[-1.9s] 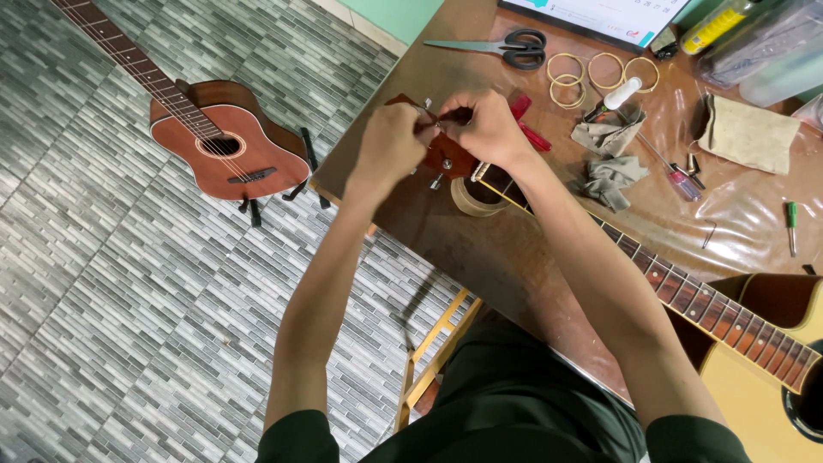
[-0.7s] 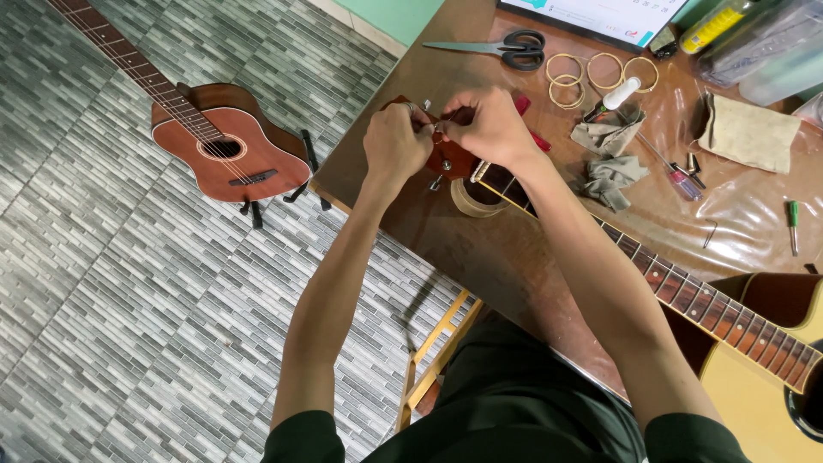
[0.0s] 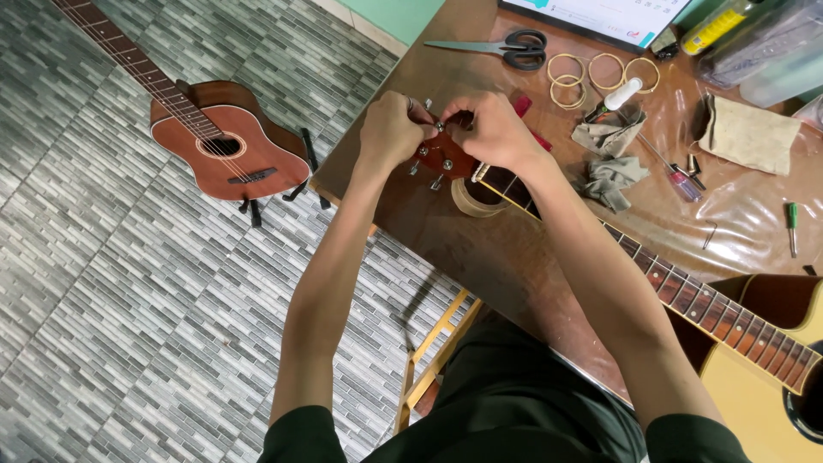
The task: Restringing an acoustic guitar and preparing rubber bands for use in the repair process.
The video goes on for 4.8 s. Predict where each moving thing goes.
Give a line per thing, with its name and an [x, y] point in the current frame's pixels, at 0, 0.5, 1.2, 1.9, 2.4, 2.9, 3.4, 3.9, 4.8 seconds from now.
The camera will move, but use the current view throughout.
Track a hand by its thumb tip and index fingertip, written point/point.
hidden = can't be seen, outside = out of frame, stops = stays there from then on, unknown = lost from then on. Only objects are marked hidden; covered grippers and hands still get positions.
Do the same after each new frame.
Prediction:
left hand: [431, 130]/[434, 127] [430, 125]/[429, 127] [426, 127]/[430, 126] [447, 145]/[432, 117] [446, 139]/[434, 121] [445, 139]/[432, 124] [444, 139]/[432, 126] [436, 146]/[427, 123] [436, 142]/[435, 127]
right hand: [449, 127]/[438, 116] [446, 137]/[438, 118] [434, 136]/[429, 130] [445, 120]/[438, 109] [449, 121]/[440, 107] [448, 124]/[441, 110] [447, 121]/[439, 113] [447, 114]/[441, 109] [512, 95]/[501, 92]

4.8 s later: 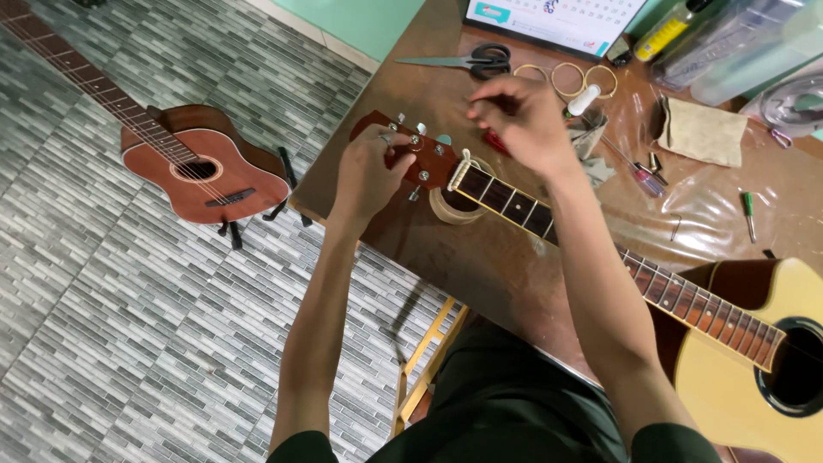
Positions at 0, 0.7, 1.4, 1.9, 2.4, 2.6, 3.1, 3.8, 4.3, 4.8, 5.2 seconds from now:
coiled brass guitar string: [530, 78] [530, 78] [530, 78] [530, 78] [539, 74] [546, 71] [566, 65] [550, 272] [543, 265] [558, 264] [558, 264]
coiled brass guitar string: [534, 100] [534, 100] [534, 100] [534, 100] [534, 100] [534, 100] [563, 73] [536, 276] [527, 268] stops
coiled brass guitar string: [567, 80] [567, 80] [567, 80] [567, 80] [567, 80] [573, 79] [597, 98] [629, 116] [629, 161] [629, 229] [629, 315]
coiled brass guitar string: [601, 81] [601, 81] [601, 81] [601, 81] [618, 84] [611, 90] [595, 102] [622, 119] [607, 174] [590, 241] [573, 306]
left hand: [411, 155]/[410, 141] [522, 223]/[506, 185] [576, 240]/[563, 213] [563, 185]/[567, 179] [530, 103]/[527, 86] [529, 88]/[528, 86] [554, 63]/[548, 60] [530, 267]/[519, 273] [528, 261]/[508, 250] [513, 267]/[506, 257] [525, 278]/[524, 260]
right hand: [480, 107]/[470, 105] [570, 256]/[605, 226] [737, 307]/[745, 282] [618, 99]/[614, 81] [603, 107]/[608, 82] [591, 97]/[588, 85] [619, 115]/[612, 113] [632, 138]/[633, 134] [630, 131]/[638, 129] [663, 142]/[656, 148] [560, 320]/[578, 309]

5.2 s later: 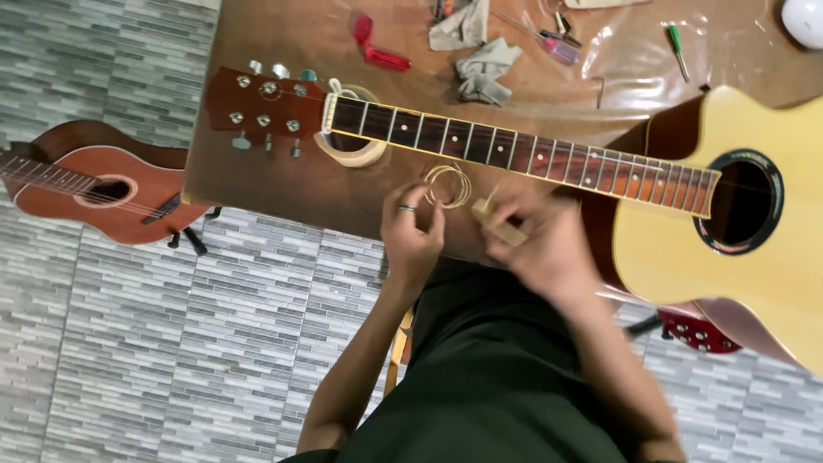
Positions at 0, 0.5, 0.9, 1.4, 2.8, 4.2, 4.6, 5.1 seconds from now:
coiled brass guitar string: [446, 188] [446, 186] [422, 182] [407, 176] [409, 186] stops
coiled brass guitar string: [499, 221] [541, 180] [556, 190] [556, 190] [556, 190] [556, 190] [524, 202] [552, 299]
coiled brass guitar string: [492, 216] [490, 221] [491, 229] [515, 250] [458, 251] [391, 246] [437, 250] [500, 303]
left hand: [441, 202]/[432, 183] [459, 205]/[453, 203] [416, 180]/[412, 183] [407, 168]/[388, 164] [430, 256]/[440, 255] [362, 254]/[379, 255] [413, 243]/[424, 249] [469, 284]/[480, 295]
right hand: [483, 234]/[497, 217] [533, 210]/[547, 184] [489, 256]/[496, 235] [511, 270]/[511, 269] [522, 301]/[529, 283] [432, 267]/[431, 253] [491, 219]/[493, 216] [568, 292]/[565, 296]

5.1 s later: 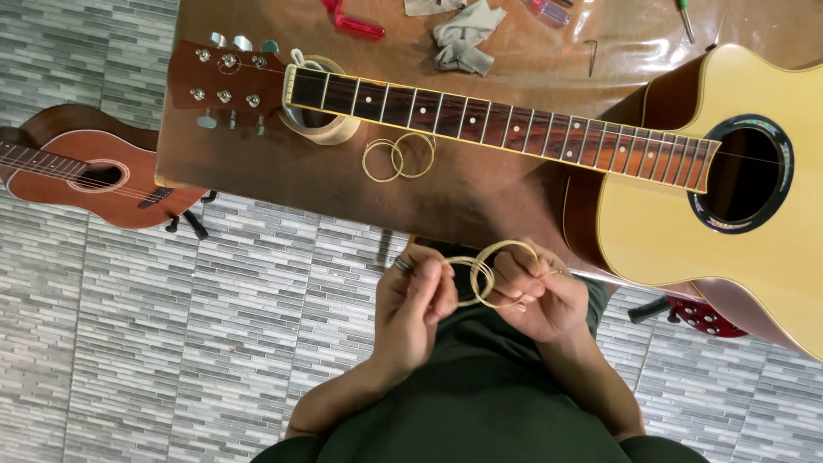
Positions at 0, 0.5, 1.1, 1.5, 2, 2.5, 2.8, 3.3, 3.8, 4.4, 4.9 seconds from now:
coiled brass guitar string: [382, 161] [382, 161] [382, 161] [383, 171] [474, 190] stops
coiled brass guitar string: [505, 273] [509, 264] [514, 178] stops
coiled brass guitar string: [467, 280] [463, 290] [382, 235] [386, 240] [437, 266] [451, 286] [454, 302] [462, 299] [474, 274] [466, 278] [470, 289]
left hand: [433, 260]/[447, 272] [436, 269]/[449, 283] [357, 227]/[370, 234] [360, 231]/[373, 238] [413, 249]/[427, 257] [456, 288]/[457, 287] [445, 294]/[445, 292] [443, 292]/[446, 293] [460, 272]/[471, 255] [456, 270]/[451, 264] [451, 282]/[449, 276]
right hand: [541, 268]/[538, 272] [541, 248]/[535, 252] [415, 186]/[409, 181] [396, 192]/[396, 191] [455, 262]/[447, 252] [465, 276]/[462, 277] [460, 282]/[457, 284] [468, 273]/[462, 276] [484, 258]/[480, 253] [476, 272]/[474, 272] [512, 226]/[510, 225]

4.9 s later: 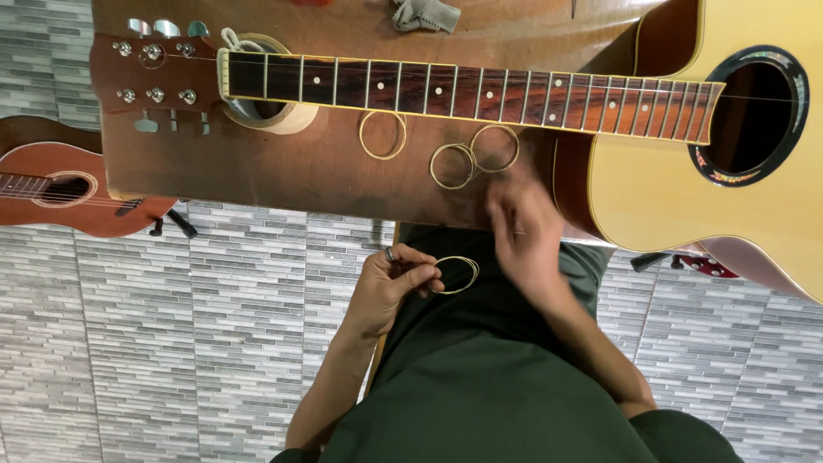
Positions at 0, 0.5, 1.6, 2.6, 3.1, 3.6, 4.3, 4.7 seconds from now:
coiled brass guitar string: [494, 148] [519, 170] [510, 152] hidden hidden hidden hidden hidden
coiled brass guitar string: [454, 274] [459, 267] [470, 282] [469, 269] [470, 271] [456, 267] [445, 251] [445, 244]
left hand: [433, 268]/[431, 263] [447, 256]/[447, 249] [455, 279]/[454, 265] [448, 261]/[459, 254] [453, 266]/[455, 258] [440, 260]/[443, 256] [416, 239]/[429, 239] [434, 244]/[445, 242]
right hand: [491, 204]/[489, 203] [499, 197]/[503, 198] [495, 179]/[495, 179] [469, 243]/[460, 234] [480, 246]/[464, 245] [472, 263]/[465, 248] [468, 263]/[465, 233] [466, 234]/[465, 225]

